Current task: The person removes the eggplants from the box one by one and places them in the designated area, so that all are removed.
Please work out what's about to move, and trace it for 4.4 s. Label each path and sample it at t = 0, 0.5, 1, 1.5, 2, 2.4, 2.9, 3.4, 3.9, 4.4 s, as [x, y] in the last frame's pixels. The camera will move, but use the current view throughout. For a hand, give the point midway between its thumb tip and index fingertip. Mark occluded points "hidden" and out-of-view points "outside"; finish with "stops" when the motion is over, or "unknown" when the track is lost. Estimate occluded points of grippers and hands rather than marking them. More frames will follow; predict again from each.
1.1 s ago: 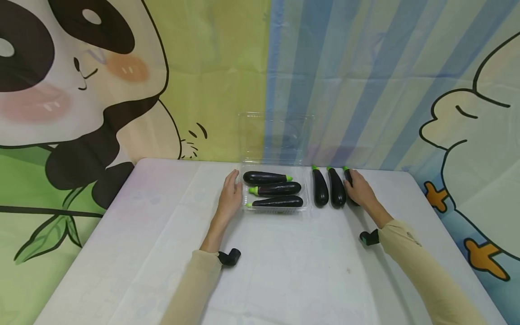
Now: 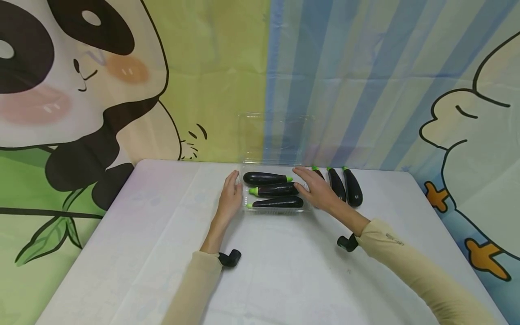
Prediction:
dark purple eggplant with green stem: [278, 202] [275, 204] [275, 203] [274, 202] [276, 196] [292, 192] [317, 194] [327, 200] [334, 210] [336, 223]
right hand: [292, 177] [278, 195] [271, 200] [268, 203] [271, 194] [290, 191] [315, 190] [327, 192] [334, 197] [335, 211]

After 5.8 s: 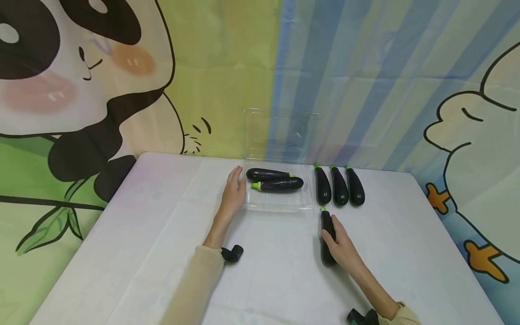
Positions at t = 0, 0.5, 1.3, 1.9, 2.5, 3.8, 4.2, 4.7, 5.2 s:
dark purple eggplant with green stem: [279, 185] [279, 185] [279, 185] [277, 186] [277, 186] [285, 189] [308, 189] [322, 193] [334, 199]
right hand: [328, 223] [326, 207] [288, 198] [273, 190] [271, 190] [279, 195] [299, 192] [313, 192] [325, 195]

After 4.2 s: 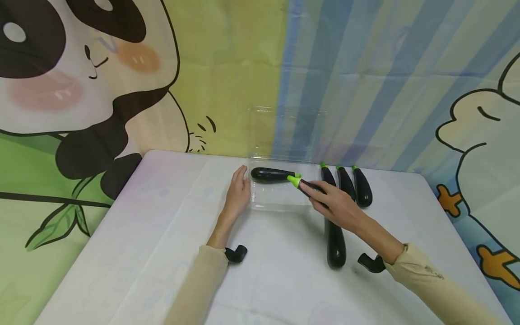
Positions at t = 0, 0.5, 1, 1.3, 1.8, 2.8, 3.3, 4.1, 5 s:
dark purple eggplant with green stem: [314, 191] [328, 196] [340, 202] [352, 212] [361, 228] [362, 243] [361, 242] [357, 242] [356, 250]
right hand: [304, 193] [318, 193] [331, 196] [343, 200] [355, 211] [358, 225] [359, 223] [355, 221] [292, 192]

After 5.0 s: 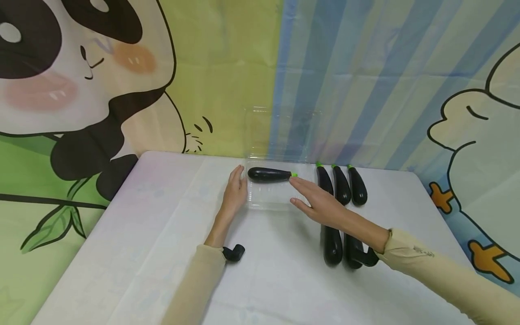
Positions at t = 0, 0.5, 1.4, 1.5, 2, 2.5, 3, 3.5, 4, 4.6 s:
dark purple eggplant with green stem: [271, 174] [269, 175] [269, 181] [269, 181] [272, 179] [284, 180] [300, 195] [310, 198] [316, 199] [320, 193]
right hand: [288, 191] [264, 181] [252, 180] [252, 179] [256, 179] [269, 187] [282, 203] [300, 202] [310, 205] [315, 203]

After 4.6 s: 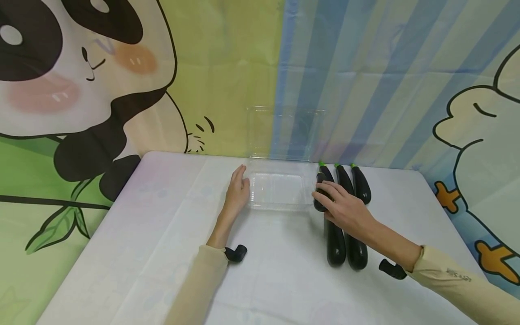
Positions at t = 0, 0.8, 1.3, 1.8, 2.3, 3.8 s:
dark purple eggplant with green stem: [323, 193] [322, 189] [327, 193] [350, 200] [381, 223] [377, 237]
right hand: [318, 203] [320, 196] [330, 193] [351, 199] [381, 218] [377, 225]

